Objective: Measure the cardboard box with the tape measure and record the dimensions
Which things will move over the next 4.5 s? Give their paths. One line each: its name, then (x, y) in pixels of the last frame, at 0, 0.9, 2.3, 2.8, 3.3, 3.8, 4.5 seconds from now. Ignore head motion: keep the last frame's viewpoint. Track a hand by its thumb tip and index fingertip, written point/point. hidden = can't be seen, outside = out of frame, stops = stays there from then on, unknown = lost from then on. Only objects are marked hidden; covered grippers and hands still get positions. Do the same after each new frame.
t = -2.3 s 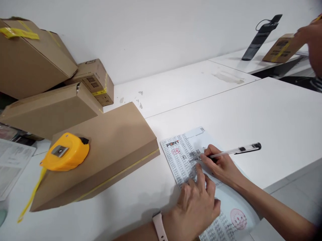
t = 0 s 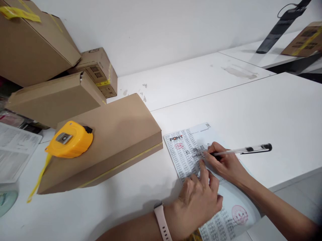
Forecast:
yellow tape measure: (70, 140) (70, 140) (70, 140) (70, 140) (70, 140) (70, 140) (79, 132)
black and clear pen: (238, 151) (240, 150) (239, 149) (241, 148) (240, 148) (245, 157) (191, 162)
left hand: (220, 192)/(207, 174) (220, 192)/(208, 174) (221, 193)/(208, 173) (220, 192)/(207, 172) (220, 192)/(208, 172) (220, 193)/(207, 171) (93, 135)/(79, 118)
right hand: (203, 152)/(211, 159) (204, 151)/(212, 158) (205, 151)/(214, 158) (205, 150)/(213, 157) (205, 150)/(214, 157) (208, 145)/(210, 146) (208, 146)/(204, 141)

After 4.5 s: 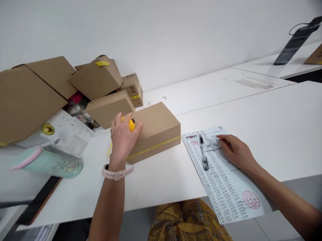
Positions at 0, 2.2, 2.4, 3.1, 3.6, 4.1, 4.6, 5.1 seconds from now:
yellow tape measure: (129, 124) hidden (105, 137) (153, 160) (155, 154) (160, 162) (115, 169) (121, 179)
right hand: (220, 141)/(216, 139) (164, 110)/(164, 119) (164, 110)/(168, 118) (147, 98)/(147, 105) (142, 107)/(144, 112) (142, 106)/(143, 111) (177, 121)/(174, 115) (157, 102)/(160, 106)

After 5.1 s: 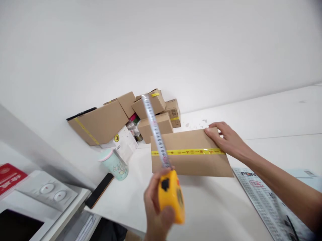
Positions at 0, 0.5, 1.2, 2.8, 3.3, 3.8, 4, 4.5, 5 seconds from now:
yellow tape measure: (172, 195) (203, 220) hidden hidden hidden outside outside (262, 194) (253, 194)
black and clear pen: (288, 222) (288, 222) (288, 222) (288, 222) (288, 222) (288, 222) (281, 195) outside outside
flat cardboard box with yellow tape stripe: (190, 153) (189, 148) (189, 148) (185, 163) stops
left hand: (170, 201)/(168, 170) (202, 236)/(199, 200) unknown
right hand: (207, 127)/(208, 130) (204, 124)/(202, 129) (199, 128)/(183, 127) (225, 182)/(198, 167) unknown

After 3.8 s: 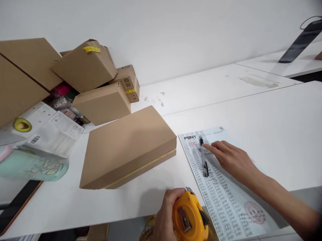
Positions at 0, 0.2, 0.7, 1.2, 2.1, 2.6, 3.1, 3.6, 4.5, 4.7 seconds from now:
yellow tape measure: (190, 216) (192, 190) (194, 151) (189, 153) stops
black and clear pen: (204, 157) (203, 157) (256, 136) (256, 143) (252, 146) (250, 147) (252, 145) (249, 144) (251, 145) (252, 144)
left hand: outside/(181, 192) (196, 202)/(192, 170) (191, 160)/(199, 149) (222, 178)/(217, 164) (220, 179)/(218, 164) stops
right hand: (218, 150)/(203, 147) (207, 145)/(198, 147) (228, 137)/(223, 144) (218, 146)/(223, 152) (217, 149)/(224, 157) (216, 151)/(223, 158) (217, 151)/(224, 158) (215, 149)/(224, 157) (218, 149)/(225, 157) (219, 149)/(227, 156)

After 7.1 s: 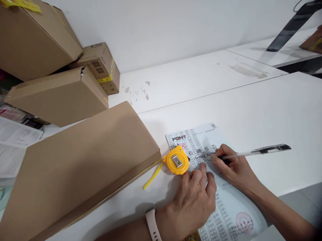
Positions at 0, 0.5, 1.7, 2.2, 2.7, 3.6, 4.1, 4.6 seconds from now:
yellow tape measure: (177, 161) (177, 161) (184, 206) outside outside outside outside outside
black and clear pen: (251, 153) (252, 153) (193, 187) stops
left hand: (212, 192)/(209, 172) (212, 192)/(209, 171) outside/(172, 170) unknown
right hand: (210, 154)/(219, 161) (210, 153)/(219, 162) (211, 184)/(196, 194) (143, 109)/(152, 131) unknown

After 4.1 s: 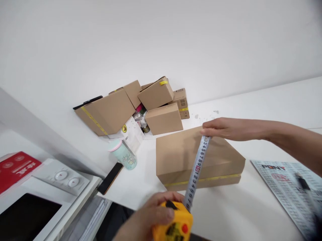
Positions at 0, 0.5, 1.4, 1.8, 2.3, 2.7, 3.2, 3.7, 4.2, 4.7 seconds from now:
yellow tape measure: (174, 223) (216, 193) (203, 180) (201, 181) (201, 184) (186, 196) (189, 189) (177, 196) (153, 187) (169, 204)
left hand: (171, 209)/(182, 200) (199, 169)/(204, 175) (187, 160)/(197, 164) (186, 160)/(198, 164) (187, 162)/(198, 166) (183, 171)/(190, 174) (182, 166)/(192, 170) (170, 175)/(176, 172) (148, 174)/(152, 169) (170, 189)/(164, 172)
right hand: (199, 133)/(217, 137) (192, 116)/(188, 122) (182, 129)/(183, 130) (185, 129)/(179, 130) (183, 129)/(184, 131) (184, 128)/(184, 130) (185, 128)/(187, 130) (199, 114)/(196, 116) (232, 158)/(222, 143) (210, 122)/(211, 128)

